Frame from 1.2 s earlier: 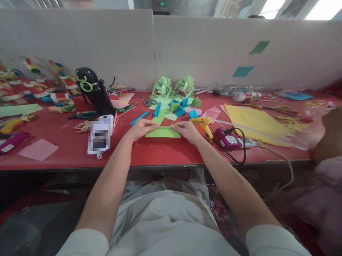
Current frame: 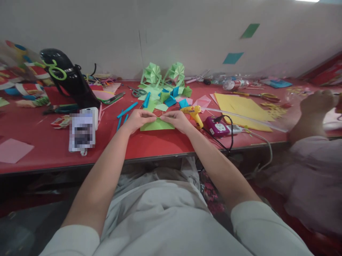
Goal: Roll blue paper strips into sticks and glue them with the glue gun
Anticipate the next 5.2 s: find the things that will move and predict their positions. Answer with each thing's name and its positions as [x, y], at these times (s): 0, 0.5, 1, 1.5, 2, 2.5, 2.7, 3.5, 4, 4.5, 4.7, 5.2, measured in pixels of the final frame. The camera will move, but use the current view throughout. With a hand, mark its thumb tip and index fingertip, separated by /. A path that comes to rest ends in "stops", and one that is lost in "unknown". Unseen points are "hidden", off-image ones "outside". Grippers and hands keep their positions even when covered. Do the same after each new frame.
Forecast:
light green paper strip: [157, 124] [156, 126] [156, 125] [155, 124] [155, 126] [155, 123] [155, 123] [155, 130] stops
left hand: [158, 119]/[156, 117] [158, 121]/[155, 118] [154, 119]/[152, 117] [149, 119]/[147, 116] [155, 119]/[153, 118] [152, 117]/[150, 117] [151, 119]/[149, 117] [153, 126]/[152, 126] [151, 129]/[152, 128] [146, 131]/[151, 130] [144, 131]/[150, 130] [142, 129]/[149, 130]
right hand: [159, 118]/[158, 119] [160, 118]/[159, 119] [160, 118]/[159, 118] [160, 118]/[159, 118] [160, 119]/[159, 119] [161, 114]/[161, 118] [162, 115]/[161, 117] [160, 125]/[159, 125] [162, 126]/[158, 128] [164, 128]/[160, 130] stops

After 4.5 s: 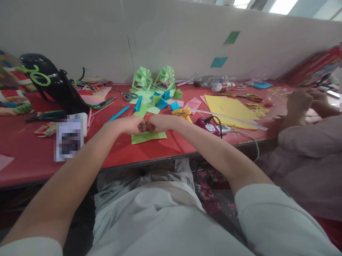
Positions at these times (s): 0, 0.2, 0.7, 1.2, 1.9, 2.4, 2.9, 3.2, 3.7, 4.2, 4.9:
left hand: [138, 135]/[144, 133] [137, 135]/[143, 134] [134, 133]/[141, 134] [138, 133]/[141, 134] [147, 142]/[144, 134] [140, 135]/[143, 136] [142, 131]/[147, 131] [146, 129]/[148, 130] [146, 127]/[147, 128] [144, 129]/[143, 127] [141, 127]/[139, 126]
right hand: [157, 131]/[153, 133] [157, 132]/[154, 133] [159, 131]/[155, 132] [157, 130]/[155, 131] [158, 138]/[155, 135] [158, 131]/[156, 133] [151, 130]/[150, 131] [152, 129]/[151, 130] [153, 127]/[152, 128] [152, 125]/[152, 126] [155, 123]/[155, 125]

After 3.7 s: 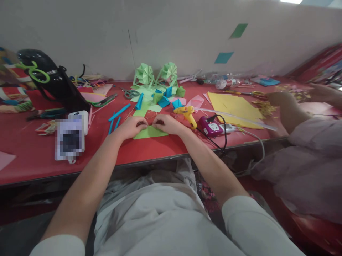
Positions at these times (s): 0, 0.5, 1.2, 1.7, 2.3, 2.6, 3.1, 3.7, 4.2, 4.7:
light green paper strip: [150, 132] [149, 131] [148, 130] [146, 126] [147, 126] stops
left hand: [147, 126]/[148, 127] [146, 128]/[145, 126] [142, 126]/[140, 125] [138, 118]/[137, 121] [138, 120]/[137, 122] [139, 122]/[138, 122] [146, 122]/[145, 122] [150, 124]/[149, 124] [145, 122]/[143, 123] [141, 123]/[140, 122]
right hand: [154, 126]/[153, 127] [154, 124]/[154, 125] [157, 122]/[157, 124] [156, 121]/[159, 123] [157, 121]/[158, 121] [157, 120]/[157, 120] [153, 120]/[155, 121] [150, 123]/[152, 124] [152, 122]/[155, 123] [153, 121]/[156, 123]

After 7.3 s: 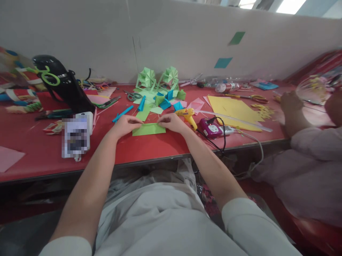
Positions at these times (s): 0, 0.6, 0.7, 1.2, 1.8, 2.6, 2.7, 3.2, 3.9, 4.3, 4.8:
left hand: [143, 125]/[143, 124] [143, 129]/[144, 128] [144, 128]/[146, 127] [140, 130]/[144, 130] [140, 133]/[144, 131] [139, 129]/[145, 128] [140, 128]/[145, 129] [144, 135]/[144, 133] [148, 137]/[147, 132] [142, 131]/[144, 134] [139, 132]/[146, 130]
right hand: [158, 124]/[157, 124] [157, 126]/[153, 128] [158, 126]/[154, 128] [159, 126]/[154, 128] [157, 125]/[154, 127] [157, 125]/[154, 127] [156, 126]/[154, 128] [158, 132]/[155, 131] [159, 133]/[152, 129] [158, 127]/[155, 130] [159, 128]/[155, 131]

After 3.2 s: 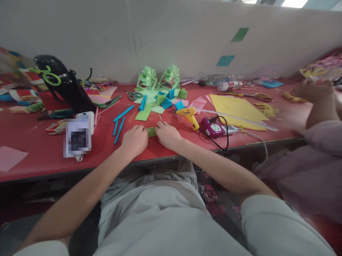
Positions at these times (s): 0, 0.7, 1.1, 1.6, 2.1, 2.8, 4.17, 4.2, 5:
left hand: [145, 135]/[145, 133] [149, 137]/[148, 131] [143, 131]/[146, 133] [140, 131]/[147, 130] [143, 130]/[149, 130] [143, 131]/[149, 131] [151, 136]/[150, 134] [152, 137]/[150, 134] [152, 139]/[152, 131]
right hand: [160, 132]/[157, 131] [160, 133]/[154, 128] [159, 126]/[157, 129] [161, 128]/[157, 130] [162, 129]/[160, 131] [165, 127]/[160, 130] [162, 129]/[160, 131] [162, 129]/[160, 131] [164, 135]/[158, 129]

